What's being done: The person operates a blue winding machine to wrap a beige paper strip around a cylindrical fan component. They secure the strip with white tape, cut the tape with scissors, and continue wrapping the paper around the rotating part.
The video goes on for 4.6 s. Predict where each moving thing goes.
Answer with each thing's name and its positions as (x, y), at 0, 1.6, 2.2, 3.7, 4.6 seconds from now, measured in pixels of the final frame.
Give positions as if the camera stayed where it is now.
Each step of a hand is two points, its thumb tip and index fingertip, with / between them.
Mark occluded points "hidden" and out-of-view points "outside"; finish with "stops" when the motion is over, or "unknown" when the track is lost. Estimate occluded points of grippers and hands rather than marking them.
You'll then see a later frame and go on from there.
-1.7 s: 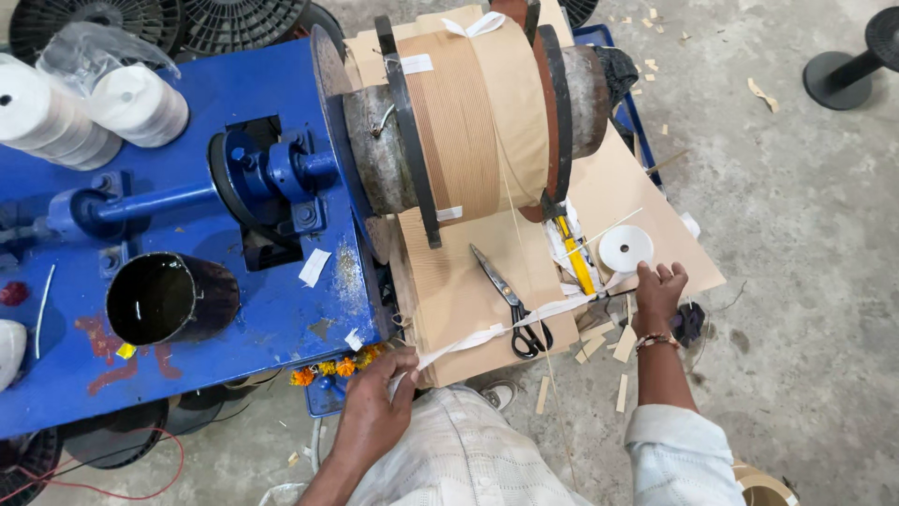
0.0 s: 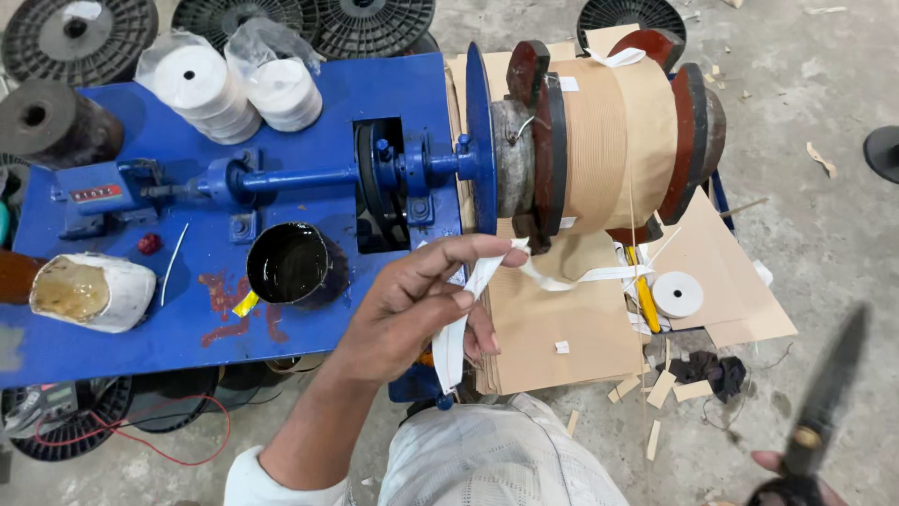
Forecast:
large black-handled scissors: (806, 439) (639, 312) (632, 368) (883, 301) (855, 318)
white tape strip: (473, 285) (537, 306) (562, 311) (684, 276) (675, 279)
left hand: (467, 290)/(499, 249) (490, 326)/(513, 317) (575, 335)/(577, 321) (541, 301)/(542, 327) (525, 291)/(527, 311)
right hand: (770, 466)/(732, 431) (644, 367)/(599, 338) (730, 469)/(644, 390) outside/(820, 335) outside/(787, 339)

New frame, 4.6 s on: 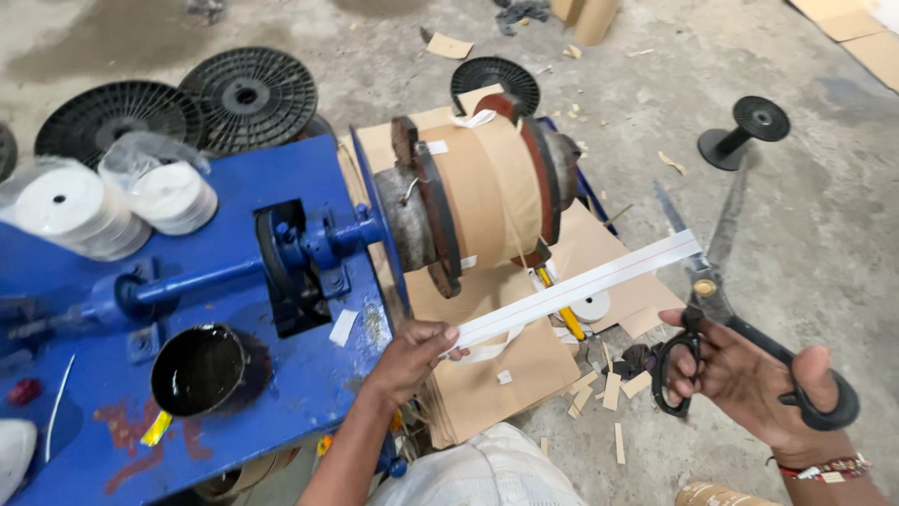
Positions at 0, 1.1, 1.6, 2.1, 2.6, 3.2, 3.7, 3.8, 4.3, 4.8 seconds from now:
large black-handled scissors: (705, 288) (649, 396) (603, 418) (627, 398) (579, 358) (609, 359) (589, 353) (580, 353) (630, 308) (634, 306)
white tape strip: (576, 290) (512, 329) (532, 343) (521, 320) (520, 303) (529, 335) (482, 329) (482, 328) (506, 288) (516, 280)
left hand: (454, 333)/(462, 351) (503, 361)/(525, 321) (523, 375)/(554, 325) (512, 344)/(533, 306) (499, 327)/(501, 313) (490, 383)/(513, 353) (469, 379)/(475, 353) (473, 377)/(484, 354) (461, 328)/(494, 335) (454, 312)/(473, 331)
right hand: (822, 341)/(671, 317) (697, 427)/(669, 418) (648, 482)/(623, 434) (665, 447)/(624, 429) (598, 396)/(570, 387) (638, 374)/(610, 390) (614, 372)/(593, 384) (612, 368)/(587, 380) (659, 332)/(626, 341) (685, 338)/(608, 344)

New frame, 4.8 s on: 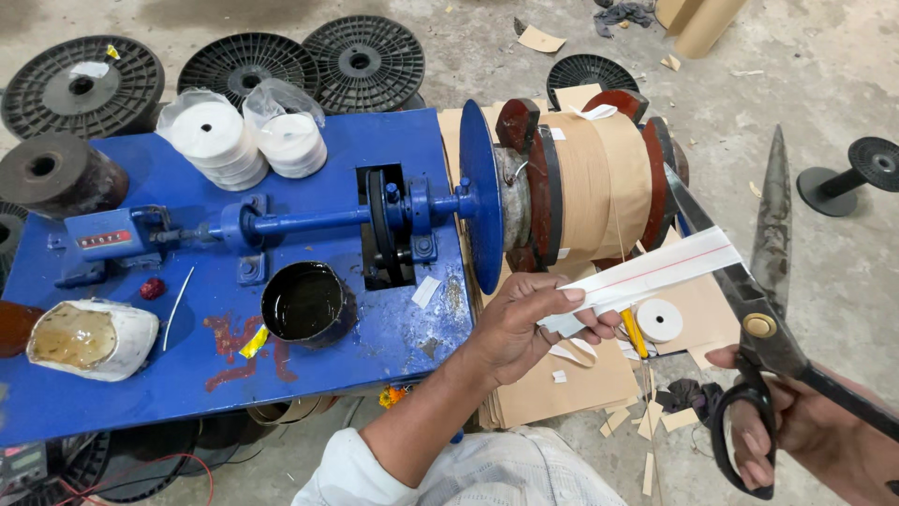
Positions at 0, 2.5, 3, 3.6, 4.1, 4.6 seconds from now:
large black-handled scissors: (759, 326) hidden hidden (683, 233) stops
white tape strip: (649, 274) hidden hidden (524, 270) (549, 293) (545, 295)
left hand: (575, 294)/(590, 316) (483, 349)/(484, 334) unknown

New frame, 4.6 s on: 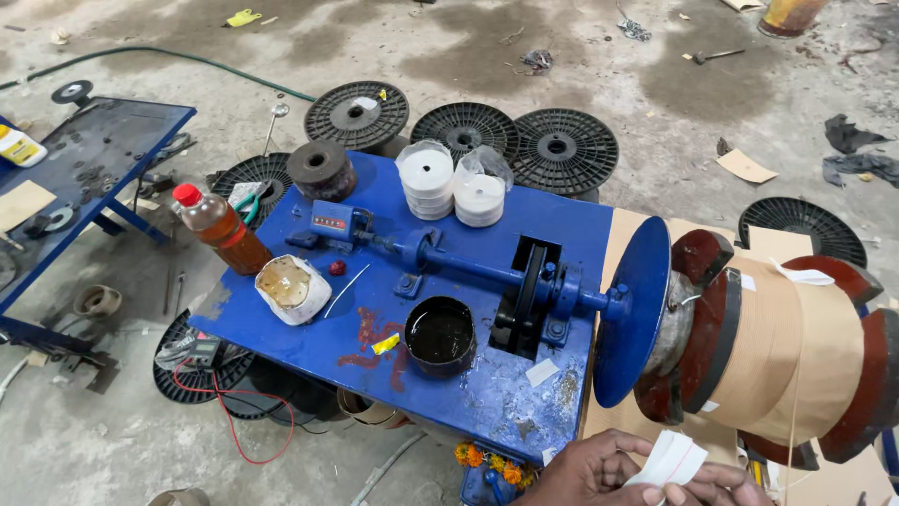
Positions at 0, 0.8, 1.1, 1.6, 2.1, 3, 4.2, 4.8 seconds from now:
white tape strip: (669, 464) (662, 481) (656, 489) (661, 496) (665, 495) (732, 504) (712, 503) (662, 500)
white tape strip: hidden hidden hidden hidden hidden (589, 435) (614, 454) (595, 453)
left hand: (651, 489)/(657, 459) (644, 503)/(660, 496) (641, 503)/(658, 503) (633, 485)/(643, 487) (645, 498)/(653, 505) (595, 455)/(610, 441) (623, 452)/(631, 446) (612, 454)/(626, 461)
right hand: (675, 480)/(691, 465) outside/(675, 502) outside/(664, 505) outside outside/(697, 504) outside outside/(726, 495) outside/(665, 491)

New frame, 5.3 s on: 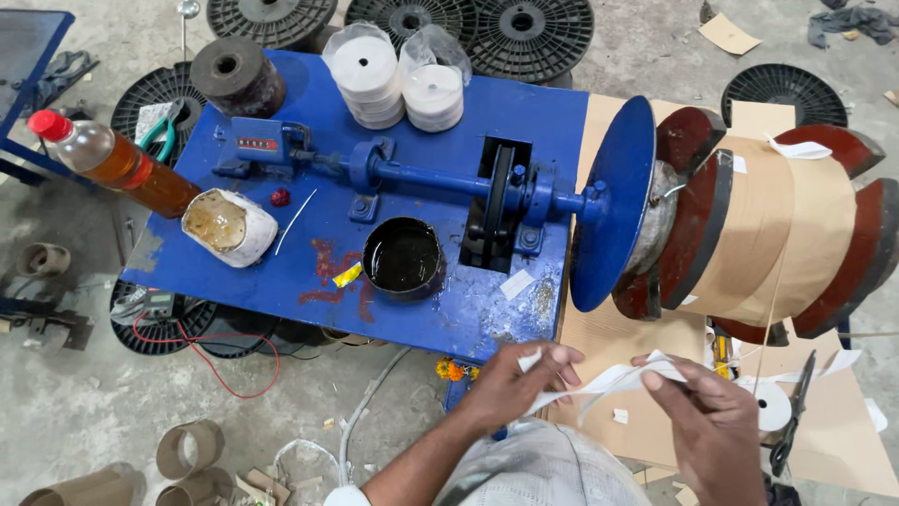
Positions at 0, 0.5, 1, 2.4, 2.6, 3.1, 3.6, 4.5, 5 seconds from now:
white tape strip: (625, 378) (633, 390) (632, 399) (667, 391) (647, 402) (663, 391) (671, 395) (638, 393) (661, 426)
white tape strip: (535, 379) (449, 337) (482, 310) stops
white tape strip: hidden hidden hidden (569, 391) (582, 372) (592, 378) (600, 397) (601, 386) (618, 405)
left hand: (562, 352)/(577, 363) (535, 331)/(500, 275) (612, 397)/(612, 386) (582, 389)/(577, 370) (620, 390)/(601, 392) (621, 399)/(624, 393) (628, 416)/(624, 425) (622, 401)/(630, 412) (637, 423)/(638, 411)
right hand: (649, 383)/(642, 363) (656, 394)/(650, 374) (642, 396)/(634, 387) (674, 408)/(696, 383) (659, 415)/(671, 399) (680, 403)/(676, 386) (713, 397)/(710, 380) (629, 436)/(636, 412) (692, 423)/(685, 412)

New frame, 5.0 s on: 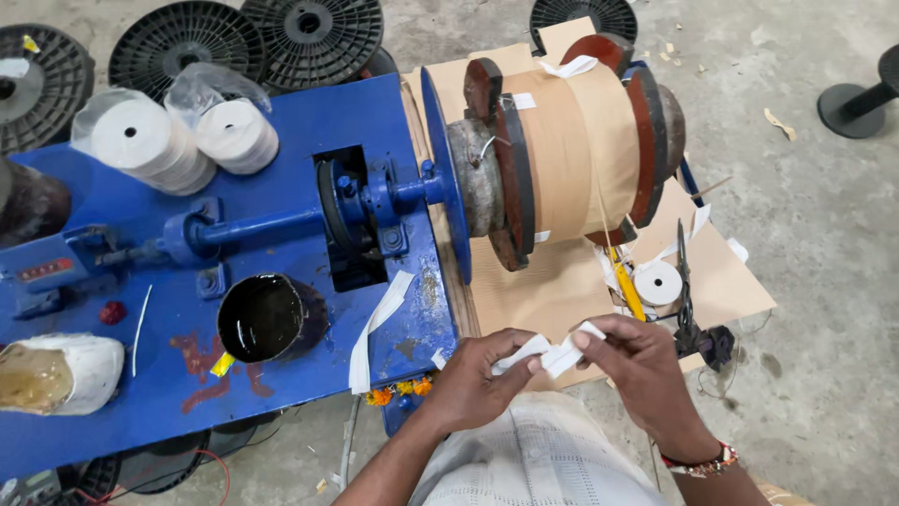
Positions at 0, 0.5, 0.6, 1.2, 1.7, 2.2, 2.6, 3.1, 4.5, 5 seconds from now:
paper-wrapped winding drum: (576, 150) (576, 150) (576, 150) (576, 150) (598, 148) (589, 154) (589, 157) (595, 154) (576, 142) (576, 148)
thin beige paper strip: (608, 239) (608, 239) (608, 239) (607, 234) (606, 231) (617, 251) (607, 258) (587, 249) (596, 223) (595, 225)
white tape strip: (567, 351) (618, 312) (620, 310) (602, 196) (613, 156) (601, 121) (603, 116) (614, 94) hidden hidden
white tape strip: (523, 353) (561, 368) (561, 368) hidden hidden hidden hidden hidden hidden hidden
left hand: (539, 363)/(540, 350) (588, 338)/(576, 317) (599, 320)/(592, 316) (577, 197)/(566, 196) (582, 153)/(561, 148) (575, 125)/(554, 94) (574, 123)/(554, 99) (486, 167)/(456, 156) (462, 203)/(442, 165) (454, 142)/(438, 124)
right hand: (588, 337)/(581, 329) (639, 304)/(633, 301) (635, 304)/(627, 300) (611, 195)/(624, 194) (608, 273)/(603, 260) (626, 305)/(610, 295) (615, 316)/(600, 306) (586, 283)/(576, 274) (596, 258)/(593, 244) (595, 257)/(592, 245)

